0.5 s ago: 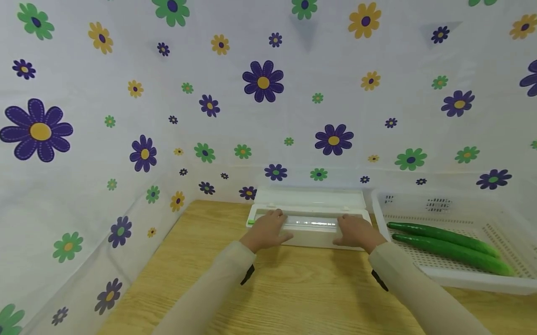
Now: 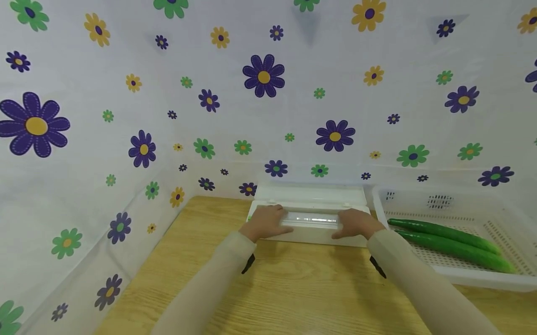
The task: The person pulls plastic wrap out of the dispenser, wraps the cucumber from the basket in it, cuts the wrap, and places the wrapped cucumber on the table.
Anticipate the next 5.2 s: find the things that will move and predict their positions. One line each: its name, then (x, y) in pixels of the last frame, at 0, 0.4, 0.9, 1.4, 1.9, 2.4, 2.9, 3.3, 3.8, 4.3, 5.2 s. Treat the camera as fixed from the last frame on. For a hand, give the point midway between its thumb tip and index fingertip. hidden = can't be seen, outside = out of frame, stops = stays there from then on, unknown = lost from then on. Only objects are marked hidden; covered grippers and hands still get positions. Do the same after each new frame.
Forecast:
clear plastic wrap: (311, 218) (311, 219) (313, 220) (310, 218) (310, 215) (311, 212) (311, 209) (311, 207) (311, 206) (312, 205) (313, 200)
left hand: (281, 218) (282, 216) (277, 213) (269, 210) (265, 207) (263, 204) (263, 202) (261, 198) (260, 193) (259, 191) (258, 183)
right hand: (323, 227) (322, 223) (326, 216) (333, 214) (337, 212) (338, 207) (340, 203) (342, 198) (344, 195) (347, 195) (350, 185)

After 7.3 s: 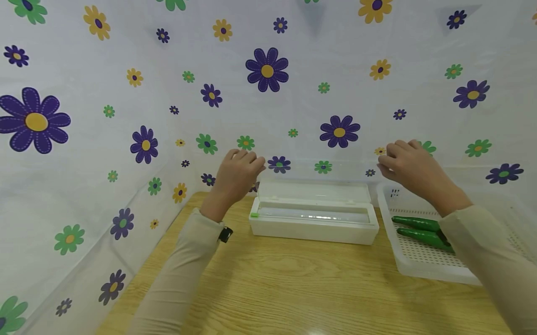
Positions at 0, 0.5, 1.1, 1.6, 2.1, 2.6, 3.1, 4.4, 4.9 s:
clear plastic wrap: (318, 190) (319, 194) (320, 207) (318, 235) (314, 257) (315, 264) stops
left hand: (254, 165) (252, 180) (246, 207) (245, 255) (250, 289) (253, 295) (255, 292) (303, 290) (310, 302)
right hand: (366, 166) (375, 178) (377, 201) (378, 260) (365, 305) (356, 310) (357, 314) (353, 299) (359, 309)

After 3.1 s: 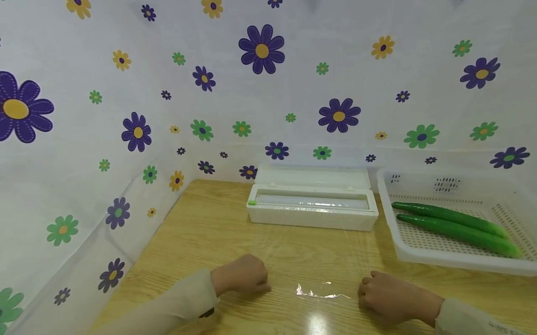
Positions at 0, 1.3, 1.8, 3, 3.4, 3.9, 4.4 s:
left hand: (253, 280) (301, 277) (307, 289) (301, 280) (299, 278) (299, 284) (303, 277)
right hand: (354, 301) (350, 286) (356, 295) (355, 287) (357, 287) (359, 293) (360, 297)

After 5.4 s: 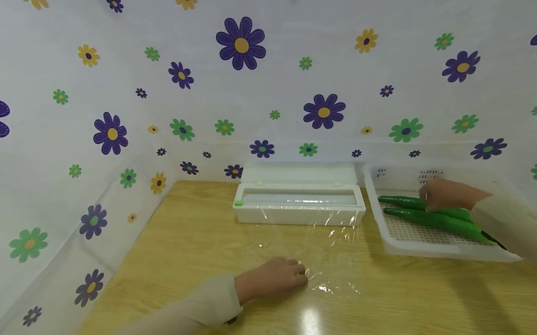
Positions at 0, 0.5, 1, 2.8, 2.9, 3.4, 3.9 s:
green cucumber: (441, 222) (440, 221) (439, 222) (437, 212) (436, 210) (444, 189) (413, 186)
right hand: (404, 205) (416, 216) (415, 218) (414, 214) (416, 209) (418, 189) (386, 186)

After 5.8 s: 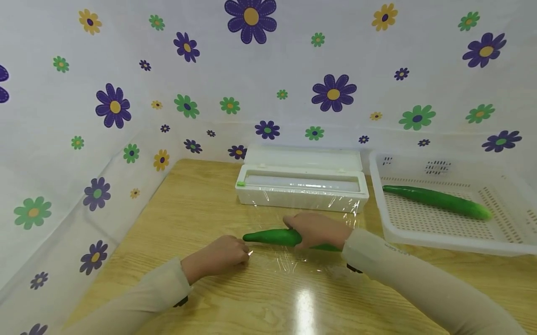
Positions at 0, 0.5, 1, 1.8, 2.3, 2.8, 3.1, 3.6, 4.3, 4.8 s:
green cucumber: (299, 239) (297, 241) (296, 246) (296, 250) (297, 248) stops
left hand: (236, 259) (232, 258) (233, 260) (235, 250) (239, 238) (240, 237) (240, 236) (240, 230) (241, 222) (283, 237)
right hand: (283, 236) (281, 238) (280, 242) (281, 245) (281, 238) (293, 255) (300, 254) (303, 249) (302, 245) (301, 244)

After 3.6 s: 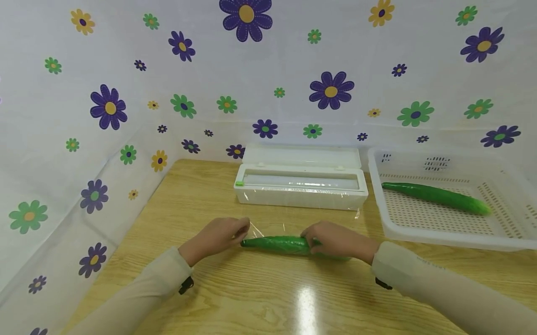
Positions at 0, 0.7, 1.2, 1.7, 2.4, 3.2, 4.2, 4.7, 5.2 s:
left hand: (239, 229) (240, 222) (283, 236) (286, 238) (285, 240) (285, 239) (285, 233) (286, 231) (287, 226)
right hand: (302, 248) (301, 244) (301, 243) (307, 243) (322, 243) (331, 246) (332, 235) (321, 225) (306, 238)

